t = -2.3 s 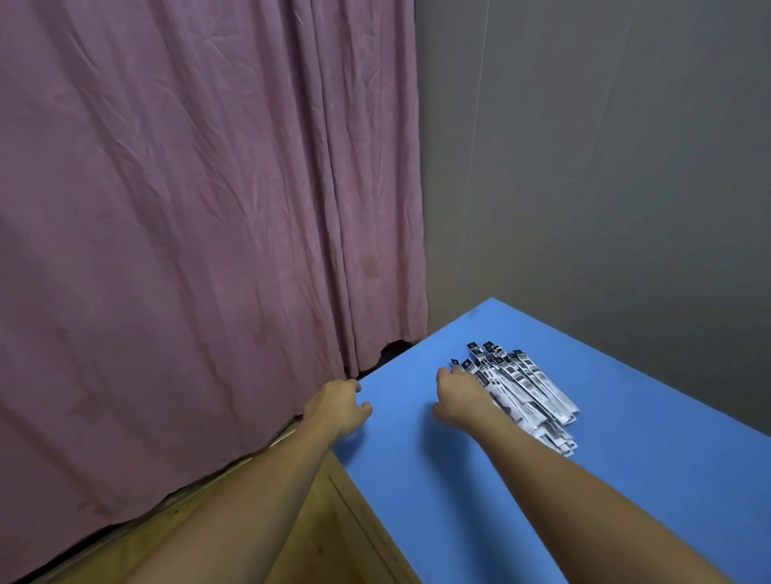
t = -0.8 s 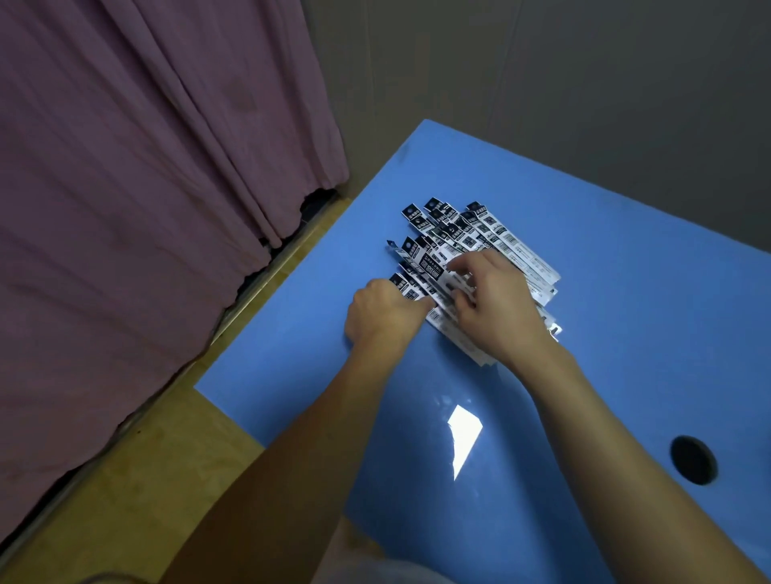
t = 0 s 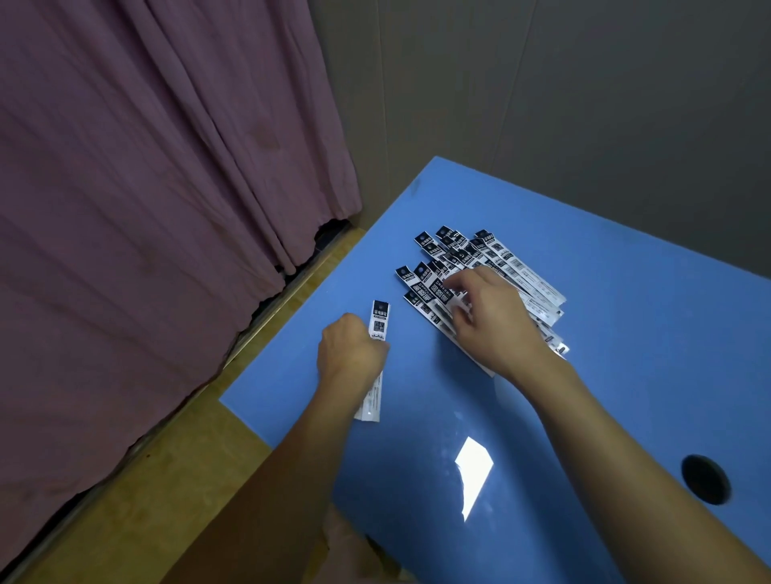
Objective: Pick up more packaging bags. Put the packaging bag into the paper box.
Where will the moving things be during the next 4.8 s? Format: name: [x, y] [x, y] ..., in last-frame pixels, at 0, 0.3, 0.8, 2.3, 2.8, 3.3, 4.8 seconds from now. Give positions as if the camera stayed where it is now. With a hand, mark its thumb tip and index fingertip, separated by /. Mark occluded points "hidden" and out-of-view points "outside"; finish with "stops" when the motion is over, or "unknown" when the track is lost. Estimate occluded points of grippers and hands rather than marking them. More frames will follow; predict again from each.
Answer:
bunch of black-and-white pen refill packets: [375, 360] [363, 360] [356, 347] [506, 495] outside outside hidden
left hand: [379, 342]/[370, 344] [364, 347]/[368, 349] [364, 333]/[357, 324] [513, 463]/[505, 429] outside outside unknown
right hand: [461, 305]/[447, 285] [458, 308]/[446, 288] [451, 308]/[441, 288] outside/[693, 548] outside outside outside

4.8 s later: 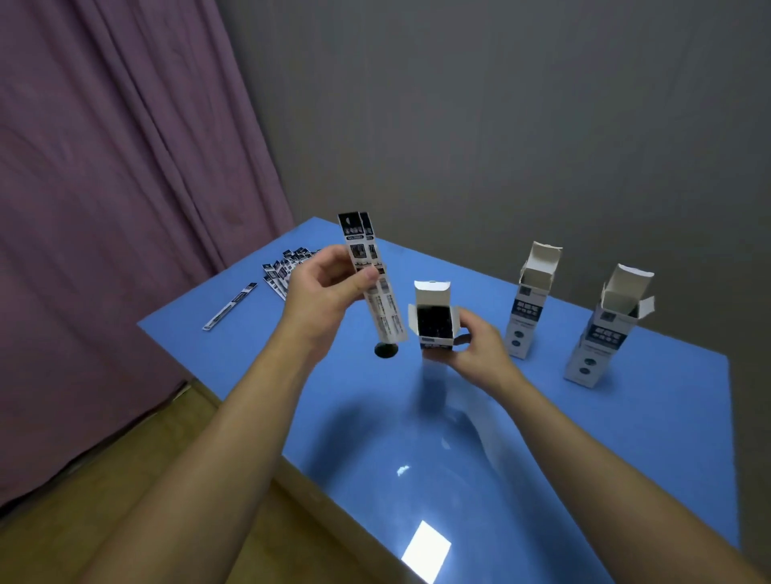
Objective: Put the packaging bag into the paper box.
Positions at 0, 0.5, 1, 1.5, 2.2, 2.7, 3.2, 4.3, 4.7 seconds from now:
bunch of black-and-white pen refill packets: [372, 277] [397, 243] [397, 253] [389, 264] [409, 297] [401, 310] [406, 312] hidden hidden
tall white paper box: [435, 331] [431, 338] [431, 333] [427, 337] [419, 338] [417, 347] [417, 349] [426, 350] [423, 357]
left hand: [373, 276]/[373, 259] [404, 252]/[396, 229] [404, 264]/[395, 244] [395, 271]/[388, 255] [412, 304]/[410, 294] [411, 317]/[401, 300] [409, 304]/[412, 294] [410, 308]/[404, 311] [409, 318]/[416, 321]
right hand: [425, 351]/[431, 320] [421, 362]/[426, 326] [420, 357]/[423, 323] [417, 360]/[419, 326] [408, 356]/[412, 321] [404, 362]/[411, 328] [405, 366]/[410, 333] [416, 367]/[419, 336] [413, 372]/[417, 343]

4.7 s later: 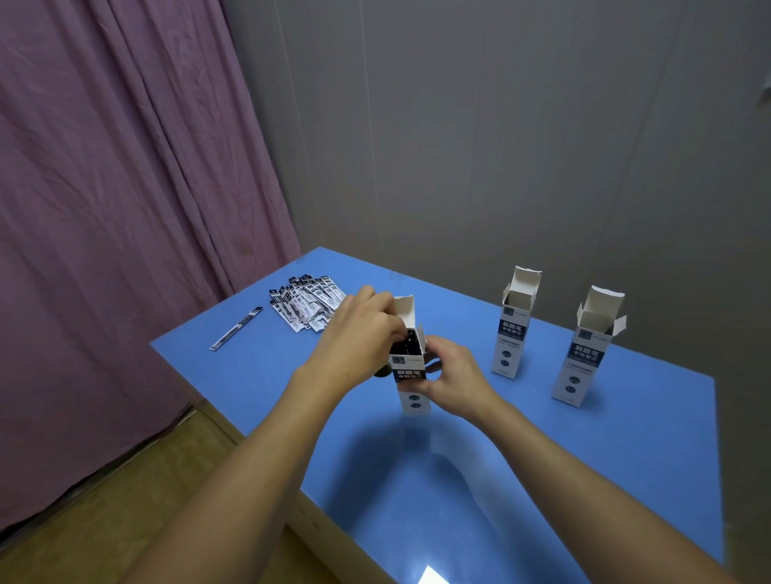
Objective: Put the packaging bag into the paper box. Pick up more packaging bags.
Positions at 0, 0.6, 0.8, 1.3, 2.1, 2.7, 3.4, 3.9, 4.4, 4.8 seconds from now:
black-and-white pen refill packets: [236, 329] [236, 329] [236, 329] [236, 329] [236, 329] [236, 329] [236, 329] [245, 319] [262, 312] [267, 313]
tall white paper box: [411, 370] [422, 360] [435, 341] [424, 351] stops
left hand: [396, 332]/[403, 335] [378, 313]/[385, 300] [331, 325]/[345, 314] [295, 362]/[298, 344] [171, 398]/[174, 378] [124, 375]/[132, 366] [222, 318]/[225, 314] [237, 326]/[234, 325] [261, 302]/[258, 308] [279, 304]/[265, 308]
right hand: [401, 384]/[405, 357] [412, 372]/[423, 349] [425, 349]/[437, 328] [448, 385]/[460, 377] [318, 384]/[320, 371] [259, 350]/[263, 343] [278, 310]/[283, 298] [284, 310]/[290, 304] [287, 295]/[294, 291] [289, 293]/[295, 289]

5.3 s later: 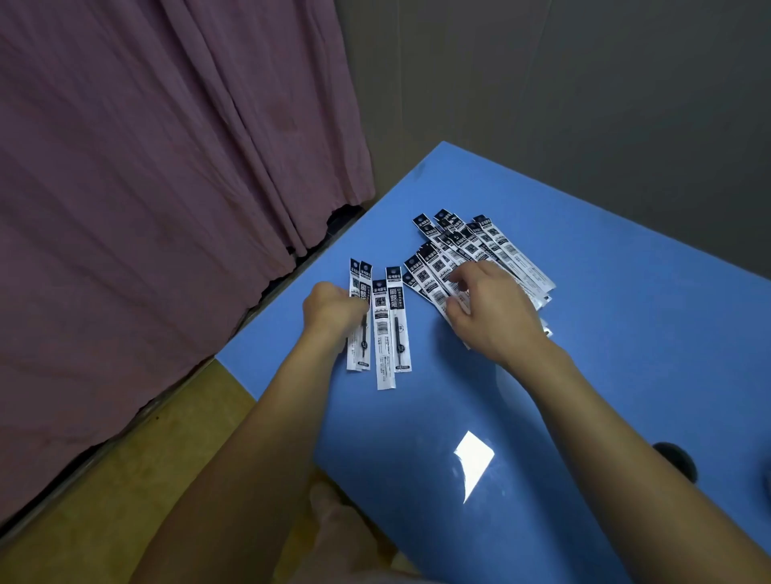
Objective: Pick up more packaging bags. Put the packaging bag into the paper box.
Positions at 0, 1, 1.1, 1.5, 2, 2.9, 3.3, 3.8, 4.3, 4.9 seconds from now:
black-and-white pen refill packets: [359, 315] [322, 300] [341, 307] [435, 363] [680, 500] outside outside hidden hidden hidden
left hand: [355, 310]/[352, 308] [327, 303]/[334, 293] [345, 307]/[354, 301] [436, 369]/[436, 345] [675, 514]/[699, 501] outside outside unknown
right hand: [452, 295]/[455, 278] [405, 332]/[413, 307] [424, 347]/[433, 323] [570, 478]/[586, 453] outside outside outside outside outside outside

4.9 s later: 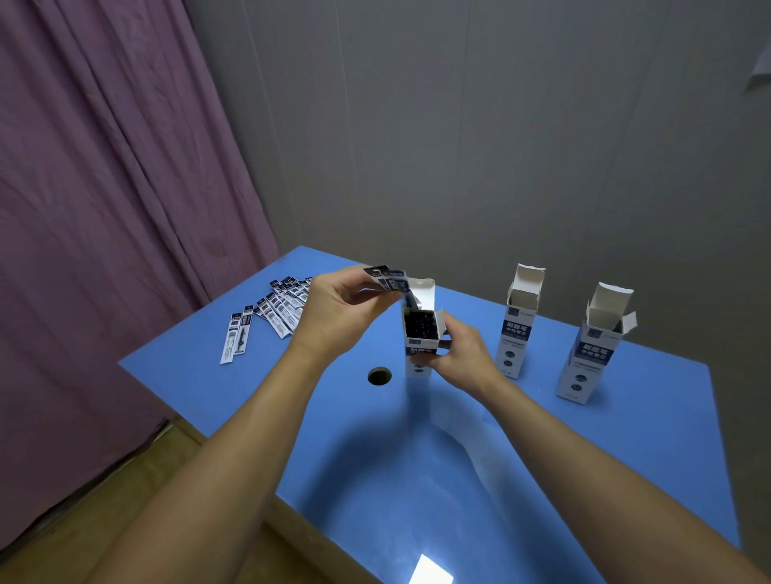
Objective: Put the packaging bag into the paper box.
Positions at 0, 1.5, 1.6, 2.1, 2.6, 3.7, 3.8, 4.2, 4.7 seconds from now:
black-and-white pen refill packets: [396, 285] [390, 319] [384, 306] [383, 318] [379, 323] [388, 330] [391, 327] [385, 323] [387, 313]
tall white paper box: [420, 341] [401, 353] [400, 353] [398, 358] [399, 360] [398, 359] [400, 359] [397, 358] [399, 350]
left hand: [396, 292]/[399, 280] [392, 318]/[390, 315] [388, 318]/[386, 311] [384, 324]/[382, 316] [379, 327]/[376, 326] [380, 333]/[377, 340] [383, 330]/[381, 332] [382, 324]/[366, 343] [381, 312]/[383, 318]
right hand: [413, 358]/[417, 329] [397, 366]/[398, 339] [395, 366]/[396, 337] [391, 370]/[394, 342] [390, 375]/[393, 344] [392, 372]/[392, 344] [394, 370]/[394, 343] [389, 368]/[390, 341] [394, 359]/[391, 330]

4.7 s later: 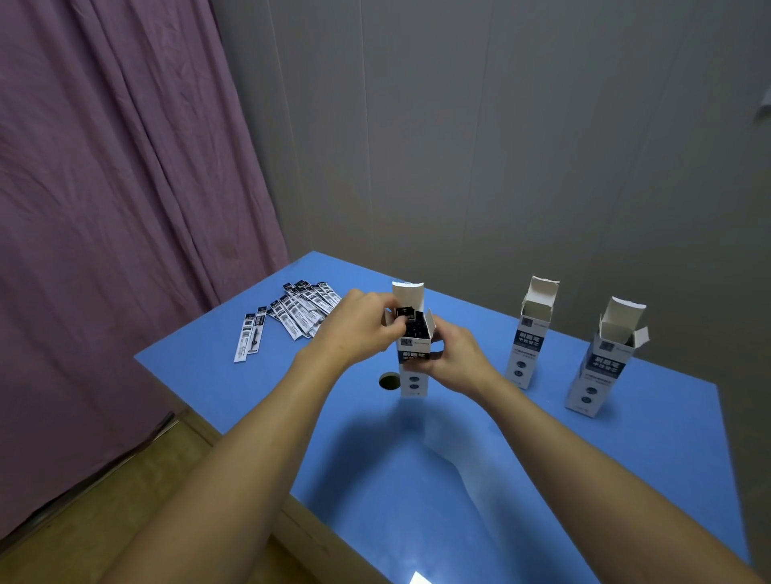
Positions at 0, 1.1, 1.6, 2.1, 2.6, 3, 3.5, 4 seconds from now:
black-and-white pen refill packets: [407, 317] [409, 325] [414, 323] [419, 298] [417, 271] hidden hidden hidden
tall white paper box: [414, 354] [414, 356] [416, 357] [418, 343] [414, 327] [414, 334] [408, 344] [413, 347]
left hand: [402, 315]/[403, 321] [402, 323]/[400, 325] [405, 323]/[403, 328] [401, 294]/[396, 281] [412, 310]/[406, 271] [416, 314]/[411, 283] [412, 324]/[408, 292] [413, 327]/[412, 294]
right hand: [411, 362]/[408, 334] [409, 367]/[408, 340] [411, 366]/[409, 337] [408, 348]/[416, 319] [412, 316]/[431, 283] [412, 322]/[424, 281] [431, 285]/[423, 299] [429, 294]/[428, 279]

